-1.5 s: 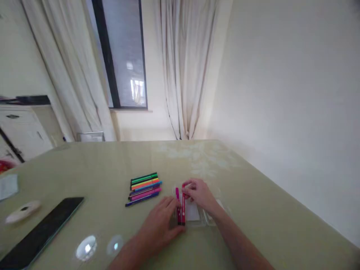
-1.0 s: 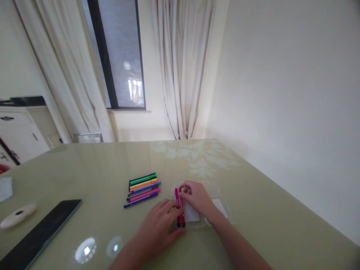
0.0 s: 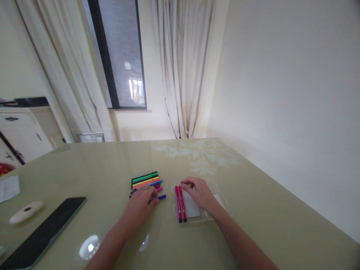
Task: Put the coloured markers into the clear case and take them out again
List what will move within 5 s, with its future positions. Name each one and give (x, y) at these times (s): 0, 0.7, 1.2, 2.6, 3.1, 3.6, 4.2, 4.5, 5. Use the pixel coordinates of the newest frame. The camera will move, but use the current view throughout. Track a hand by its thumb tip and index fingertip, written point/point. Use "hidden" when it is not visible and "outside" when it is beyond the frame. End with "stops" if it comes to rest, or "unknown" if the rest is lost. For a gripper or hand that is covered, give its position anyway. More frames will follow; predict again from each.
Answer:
dark blue marker: (155, 199) (181, 186) (186, 201) stops
pink marker: (159, 191) (159, 191) (159, 191) (177, 187) (179, 186) (193, 191) (189, 201) stops
left hand: (157, 198)/(157, 199) (179, 200)/(179, 196) (184, 224)/(187, 201) (174, 194)/(176, 193) (176, 194)/(179, 199) (185, 224)/(189, 205) (184, 222)/(190, 203) (183, 221)/(191, 206) (165, 193)/(168, 191)
right hand: (181, 185)/(180, 185) (185, 175)/(184, 172) (183, 189)/(181, 183) (183, 175)/(182, 177) (182, 176)/(184, 179) (189, 178)/(189, 176) (185, 187)/(185, 184) (186, 190)/(184, 189) (185, 186)/(185, 189)

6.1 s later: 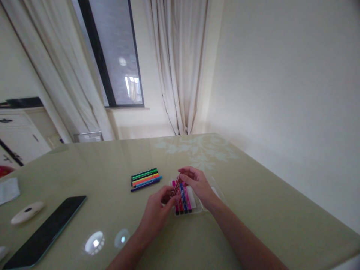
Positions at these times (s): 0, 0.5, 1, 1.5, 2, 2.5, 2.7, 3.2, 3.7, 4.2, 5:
brown marker: (176, 187) (193, 188) (186, 194) stops
dark purple marker: (145, 185) (145, 185) (145, 185) (145, 185) (149, 183) (166, 184) (172, 183) (179, 182) (190, 193) (189, 194) (187, 196)
light blue marker: (148, 182) (148, 182) (148, 182) (148, 182) (148, 182) (148, 182) (148, 182) (148, 182) (148, 182) (148, 182) (171, 184)
left hand: (178, 195)/(179, 191) (182, 213)/(186, 197) (181, 213)/(190, 200) (182, 212)/(190, 201) (146, 185)/(149, 183) (163, 184)/(167, 188) (170, 186)/(173, 191) (175, 191)/(179, 198) (183, 211)/(192, 197) (178, 198)/(182, 189) (168, 184)/(170, 185)
right hand: (180, 174)/(179, 171) (190, 173)/(188, 170) (185, 181)/(182, 177) (185, 185)/(184, 187) (186, 179)/(185, 181) (178, 180)/(176, 181) (177, 176)/(177, 182) (182, 171)/(181, 172) (187, 181)/(185, 178) (187, 183)/(186, 185) (175, 180)/(172, 181)

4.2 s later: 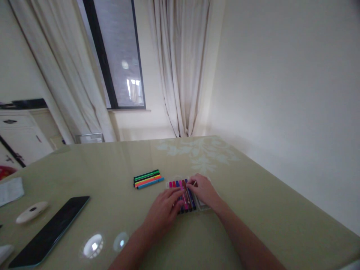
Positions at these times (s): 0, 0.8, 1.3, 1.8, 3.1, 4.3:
clear plastic marker case: (195, 194) (195, 194) (191, 195) (185, 196) (184, 196) (178, 197)
light blue marker: (150, 184) (175, 185) (191, 182) (191, 189) (183, 194) (183, 194)
orange marker: (148, 181) (148, 181) (148, 181) (148, 181) (151, 182) (194, 185)
left hand: (180, 200)/(184, 191) (170, 185)/(172, 187) (186, 211)/(183, 194) (181, 215)/(188, 201) (143, 186)/(143, 186) (185, 214)/(186, 197)
right hand: (189, 184)/(187, 186) (177, 181)/(174, 183) (186, 173)/(187, 172) (186, 181)/(185, 176) (186, 181)/(187, 185) (187, 175)/(189, 177)

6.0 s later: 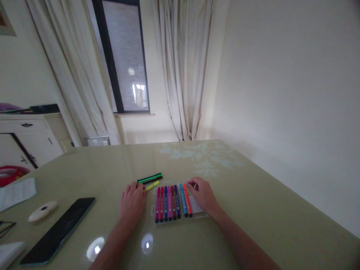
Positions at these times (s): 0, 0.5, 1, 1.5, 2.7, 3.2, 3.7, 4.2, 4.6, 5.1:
neon yellow marker: (151, 187) (182, 194) (197, 188) (192, 200) (189, 198) stops
black marker: (150, 180) (150, 180) (150, 180) (150, 180) (150, 180) (150, 180) (152, 185) (177, 191) (181, 190) (197, 197)
left hand: (143, 190)/(144, 190) (182, 196)/(184, 197) (188, 222)/(191, 203) (187, 220)/(195, 208) (184, 218)/(194, 205) (182, 209)/(185, 195) (144, 189)/(146, 189) (178, 196)/(177, 193) (179, 197)/(179, 196) (187, 219)/(194, 207)
right hand: (188, 185)/(187, 188) (182, 180)/(183, 186) (193, 175)/(192, 177) (188, 190)/(188, 193) (192, 192)/(189, 191) (192, 188)/(190, 189) (192, 185)/(190, 187) (183, 180)/(183, 186) (185, 180)/(181, 178) (195, 183)/(192, 186)

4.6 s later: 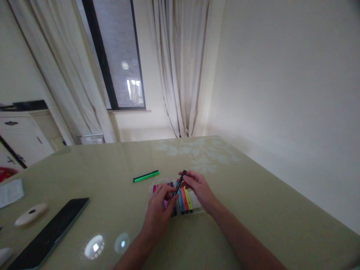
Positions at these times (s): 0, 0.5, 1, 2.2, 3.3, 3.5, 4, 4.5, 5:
black marker: (178, 187) (194, 193) (189, 195) (186, 192) stops
bright green marker: (146, 177) (146, 177) (146, 177) (148, 176) (191, 195) stops
dark green marker: (146, 175) (146, 175) (146, 175) (146, 175) (146, 175) (146, 175) (146, 175) (163, 173) (190, 186)
left hand: (176, 194)/(176, 193) (184, 215)/(191, 203) (180, 214)/(195, 202) (145, 182)/(145, 181) (183, 213)/(193, 200) (184, 212)/(194, 201) (142, 182)/(144, 173) (156, 182)/(156, 186) (182, 202)/(185, 206)
right hand: (182, 176)/(178, 175) (193, 179)/(189, 182) (190, 185)/(188, 182) (185, 181)/(185, 182) (188, 185)/(187, 184) (189, 185)/(189, 187) (189, 184)/(190, 188) (188, 178)/(185, 183) (189, 176)/(186, 177)

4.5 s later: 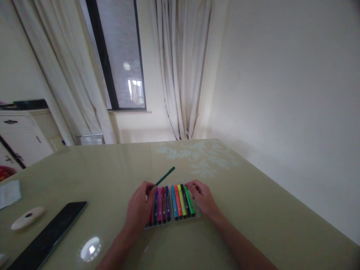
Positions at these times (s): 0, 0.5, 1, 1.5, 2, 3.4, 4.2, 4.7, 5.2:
clear plastic marker case: (172, 203) (172, 203) (172, 203) (172, 203) (172, 203) (173, 205) (177, 198) stops
dark green marker: (163, 178) (189, 191) (193, 197) (193, 199) (193, 199) (193, 198) hidden hidden hidden
left hand: (155, 187)/(155, 190) (181, 208)/(184, 212) (191, 225)/(197, 209) (189, 223)/(194, 205) (181, 216)/(192, 206) (153, 192)/(149, 194) (173, 196)/(170, 181) (176, 203)/(176, 184) (178, 202)/(176, 183)
right hand: (187, 183)/(185, 187) (189, 181)/(185, 182) (189, 188)/(187, 190) (192, 191)/(190, 191) (192, 188)/(190, 189) (195, 187)/(192, 185) (188, 187)/(183, 183) (179, 205)/(170, 195) (179, 206)/(170, 196)

